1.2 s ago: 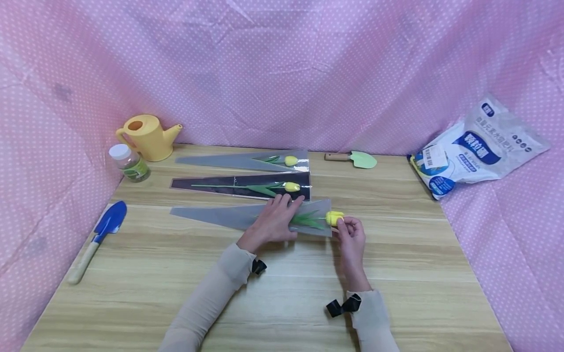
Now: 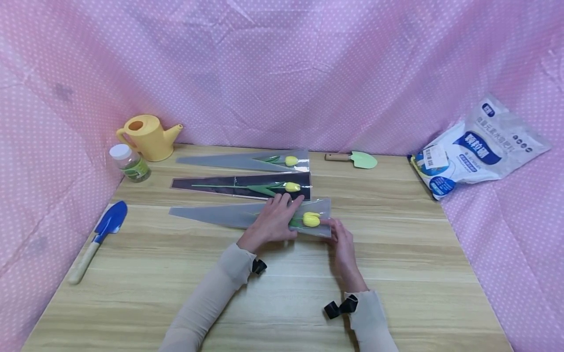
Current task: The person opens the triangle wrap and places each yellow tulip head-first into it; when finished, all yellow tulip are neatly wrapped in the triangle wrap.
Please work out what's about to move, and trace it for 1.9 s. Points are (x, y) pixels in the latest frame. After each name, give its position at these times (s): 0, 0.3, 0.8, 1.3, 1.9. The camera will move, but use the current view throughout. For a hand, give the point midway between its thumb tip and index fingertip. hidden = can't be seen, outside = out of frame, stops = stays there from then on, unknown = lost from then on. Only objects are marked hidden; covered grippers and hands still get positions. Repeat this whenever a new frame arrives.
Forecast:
yellow tulip: (308, 219) (306, 220) (296, 222) (288, 217) (290, 217)
grey triangle flower wrap: (251, 216) (250, 216) (240, 216) (233, 212) (234, 213)
left hand: (298, 216) (298, 216) (288, 218) (280, 213) (284, 218)
right hand: (328, 221) (326, 221) (318, 230) (309, 231) (311, 232)

